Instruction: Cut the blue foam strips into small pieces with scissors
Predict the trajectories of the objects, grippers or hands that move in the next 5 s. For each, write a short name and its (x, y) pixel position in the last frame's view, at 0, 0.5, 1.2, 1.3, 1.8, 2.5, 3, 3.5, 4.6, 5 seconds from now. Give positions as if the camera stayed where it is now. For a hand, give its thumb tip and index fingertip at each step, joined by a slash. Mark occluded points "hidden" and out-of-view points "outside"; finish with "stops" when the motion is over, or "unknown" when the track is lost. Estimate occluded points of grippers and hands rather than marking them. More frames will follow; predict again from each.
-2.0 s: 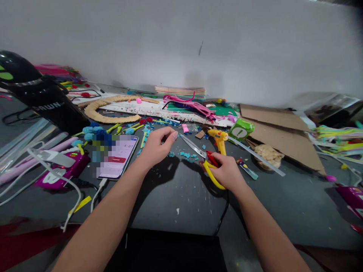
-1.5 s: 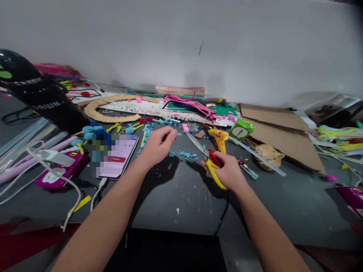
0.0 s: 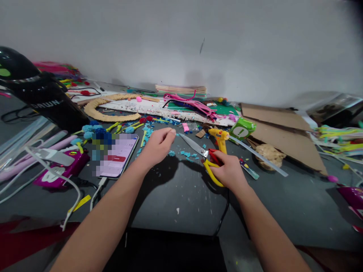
right hand: (209, 165)/(211, 163) (209, 166)/(212, 166) (205, 166)/(214, 167) (204, 166)/(214, 167) stops

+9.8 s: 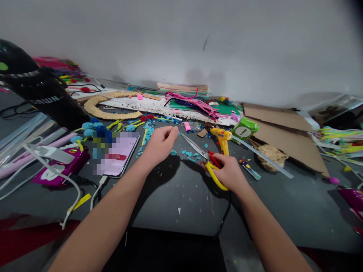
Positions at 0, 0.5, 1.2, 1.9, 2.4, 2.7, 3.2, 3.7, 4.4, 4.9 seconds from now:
scissors with red and yellow handles: (206, 155) (209, 154) (208, 155) (209, 154) (207, 155) (211, 153) (212, 149) stops
left hand: (179, 129)/(171, 143) (177, 128)/(170, 142) (179, 128)/(171, 143) (180, 128)/(172, 143) (181, 129)/(173, 142) (178, 131)/(172, 143) (176, 138)/(175, 139) (196, 154)/(197, 151) (193, 146)/(195, 147) (187, 146)/(193, 146)
right hand: (205, 167)/(215, 169) (206, 166)/(216, 168) (206, 167)/(215, 168) (206, 166)/(216, 168) (205, 166)/(217, 169) (207, 164)/(218, 167) (208, 161)/(220, 165) (207, 157)/(218, 162) stops

